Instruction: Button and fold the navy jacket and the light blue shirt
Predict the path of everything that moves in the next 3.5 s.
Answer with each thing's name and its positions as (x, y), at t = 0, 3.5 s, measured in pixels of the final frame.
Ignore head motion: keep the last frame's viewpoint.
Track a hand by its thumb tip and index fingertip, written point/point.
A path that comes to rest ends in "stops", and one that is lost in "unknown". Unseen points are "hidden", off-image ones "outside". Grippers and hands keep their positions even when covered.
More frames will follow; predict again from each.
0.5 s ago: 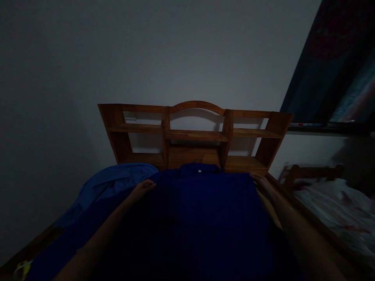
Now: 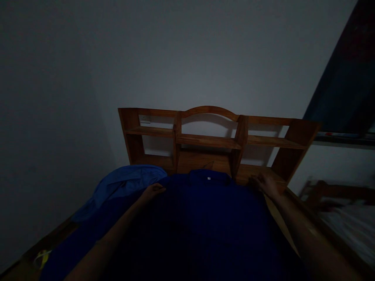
navy jacket: (199, 226) (198, 236)
left hand: (166, 189)/(164, 189) (202, 251)/(178, 214)
right hand: (254, 175)/(256, 178) (212, 247)/(206, 225)

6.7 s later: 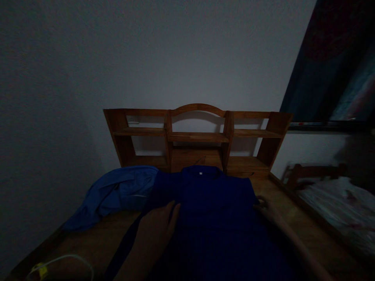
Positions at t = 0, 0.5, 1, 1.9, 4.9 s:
navy jacket: (202, 226) (203, 225) (199, 231) (189, 224) hidden
left hand: (173, 212)/(177, 203) (158, 214)/(156, 207) (141, 216)/(142, 215) (130, 216)/(128, 209) unknown
right hand: (252, 204)/(254, 200) (258, 208)/(257, 199) (171, 180)/(177, 173) (148, 183)/(148, 172) unknown

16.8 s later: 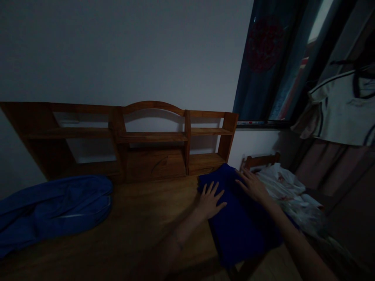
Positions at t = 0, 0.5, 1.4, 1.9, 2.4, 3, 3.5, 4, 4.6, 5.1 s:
light blue shirt: (56, 209) (56, 209) (56, 209) (56, 209) (56, 209) (42, 221) (46, 238) (52, 259) (53, 256) (48, 264)
left hand: (228, 203)/(226, 190) (221, 204)/(221, 191) (218, 203)/(218, 190) (207, 239)/(203, 217) (62, 222)/(52, 211) (59, 228)/(46, 243) unknown
right hand: (239, 181)/(238, 171) (228, 183)/(227, 173) (227, 200)/(225, 189) (232, 220)/(230, 206) (207, 225)/(199, 214) (209, 226)/(201, 214) (150, 253)/(131, 233) (74, 214)/(83, 223) outside unknown

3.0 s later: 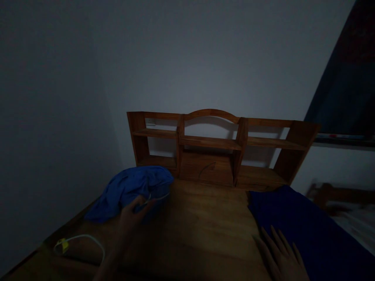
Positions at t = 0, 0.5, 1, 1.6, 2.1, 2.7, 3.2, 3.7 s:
light blue shirt: (134, 190) (136, 204) (139, 221) (141, 220) (142, 225) (177, 188) (216, 213) (219, 218)
right hand: (270, 260)/(257, 239) (216, 258)/(203, 231) (167, 197)/(169, 206) (173, 268)/(145, 273) unknown

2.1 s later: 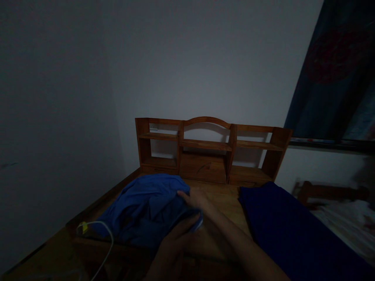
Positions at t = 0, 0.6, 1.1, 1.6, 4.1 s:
light blue shirt: (149, 209) (177, 182) (210, 202) (212, 207) (234, 147)
left hand: (192, 243)/(203, 243) (190, 238)/(199, 219) (178, 216)/(181, 214) (208, 216)/(214, 212) (198, 83)/(188, 69)

